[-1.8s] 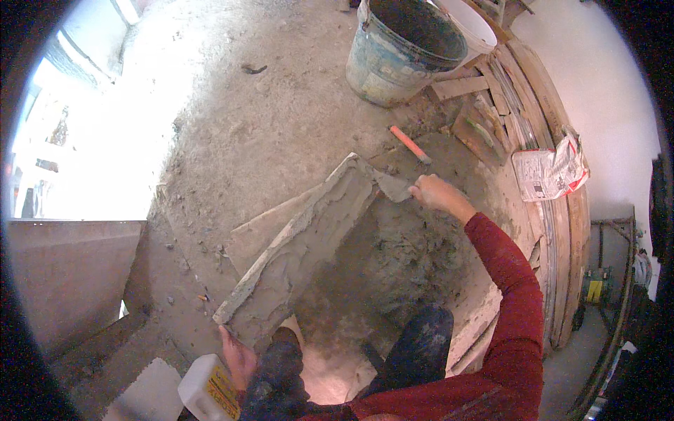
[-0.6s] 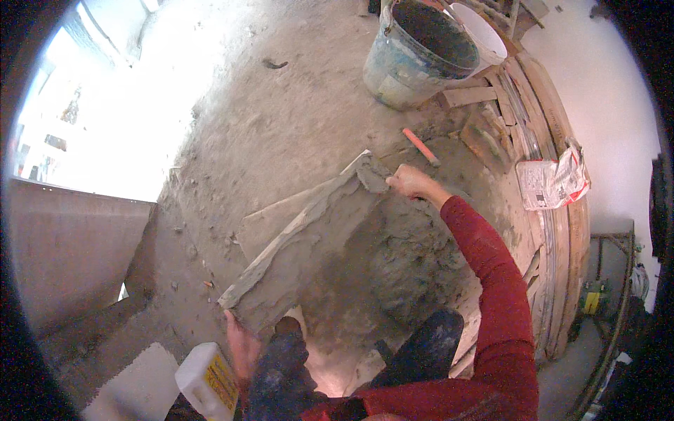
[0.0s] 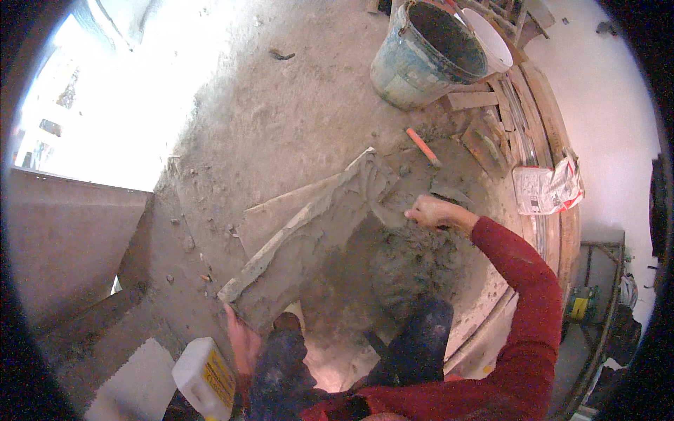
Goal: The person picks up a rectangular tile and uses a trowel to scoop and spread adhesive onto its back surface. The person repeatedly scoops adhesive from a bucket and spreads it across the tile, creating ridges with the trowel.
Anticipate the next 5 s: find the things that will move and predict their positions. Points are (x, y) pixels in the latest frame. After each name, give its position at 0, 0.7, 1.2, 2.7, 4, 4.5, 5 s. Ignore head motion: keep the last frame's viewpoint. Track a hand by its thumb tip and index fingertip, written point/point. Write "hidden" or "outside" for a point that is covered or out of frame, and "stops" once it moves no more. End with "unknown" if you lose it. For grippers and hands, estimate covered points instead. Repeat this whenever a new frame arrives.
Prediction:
pointed trowel with yellow-tipped handle: (394, 216) (371, 207) (350, 235) (361, 247) (343, 249) (315, 263) (311, 291)
right hand: (405, 210)/(423, 218) (387, 212)/(403, 225) (365, 234)/(385, 244) (393, 268)/(394, 258) (375, 275)/(374, 270) (354, 302)/(350, 298) (339, 319)/(344, 319)

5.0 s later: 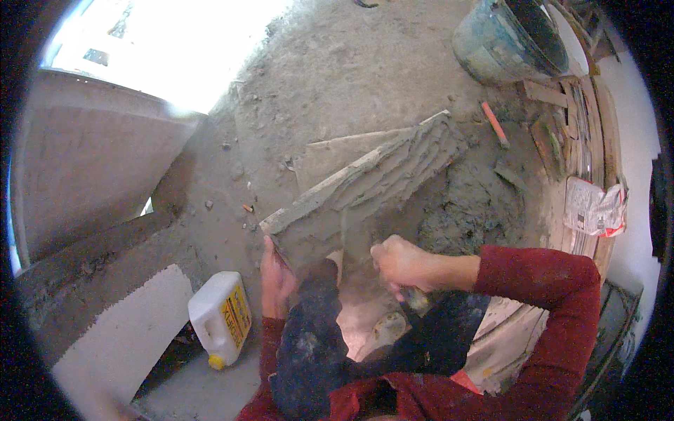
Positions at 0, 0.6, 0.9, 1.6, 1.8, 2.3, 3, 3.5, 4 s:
long rectangular tile coated with adhesive: (363, 189) (357, 193) (354, 186) (356, 196) (359, 196) (344, 202) (363, 192) (359, 192) (356, 191)
pointed trowel with yellow-tipped handle: (362, 240) (412, 195) (330, 209) (360, 224) (330, 256) (309, 206) (311, 252) (326, 244) (311, 254)
left hand: (271, 234)/(289, 221) (265, 231)/(286, 217) (278, 232)/(293, 218) (262, 229)/(289, 213) (261, 227)/(290, 211) (258, 227)/(291, 212) (247, 237)/(293, 219) unknown
right hand: (384, 276)/(389, 276) (435, 202)/(442, 201) (377, 215)/(386, 206) (397, 233)/(407, 225) (369, 248)/(378, 242) (355, 197)/(360, 191) (339, 261)/(358, 259) (361, 267)/(368, 263) (332, 273)/(354, 289)

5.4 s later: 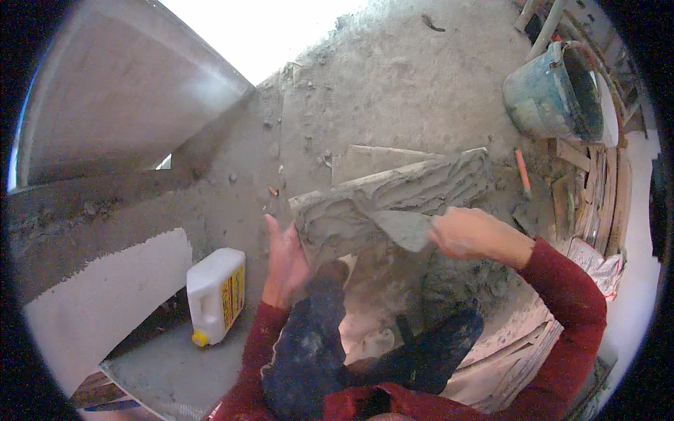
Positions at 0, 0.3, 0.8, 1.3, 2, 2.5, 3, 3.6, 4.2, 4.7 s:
long rectangular tile coated with adhesive: (392, 202) (402, 196) (402, 193) (397, 193) (406, 188) (411, 186) (405, 184) (408, 186) (468, 186) (549, 184)
pointed trowel with yellow-tipped handle: (409, 228) (369, 233) (456, 223) (412, 231) (489, 196) (513, 189) (516, 186) (543, 195) (445, 287) hidden
left hand: (268, 214)/(321, 204) (269, 209)/(315, 200) (262, 205)/(308, 199) (260, 201)/(310, 198) (263, 186)/(311, 187) (272, 188)/(310, 185) (257, 184)/(302, 189) (256, 192)/(299, 192) (366, 131)/(406, 132) (537, 108)/(521, 96)
right hand: (432, 235)/(448, 236) (410, 250)/(414, 243) (481, 247)/(485, 246) (437, 252)/(442, 249) (504, 214)/(507, 216) (524, 205)/(526, 208) (529, 201)/(531, 204) (540, 209)/(543, 210) (452, 287)/(457, 282) (584, 310)/(585, 303)

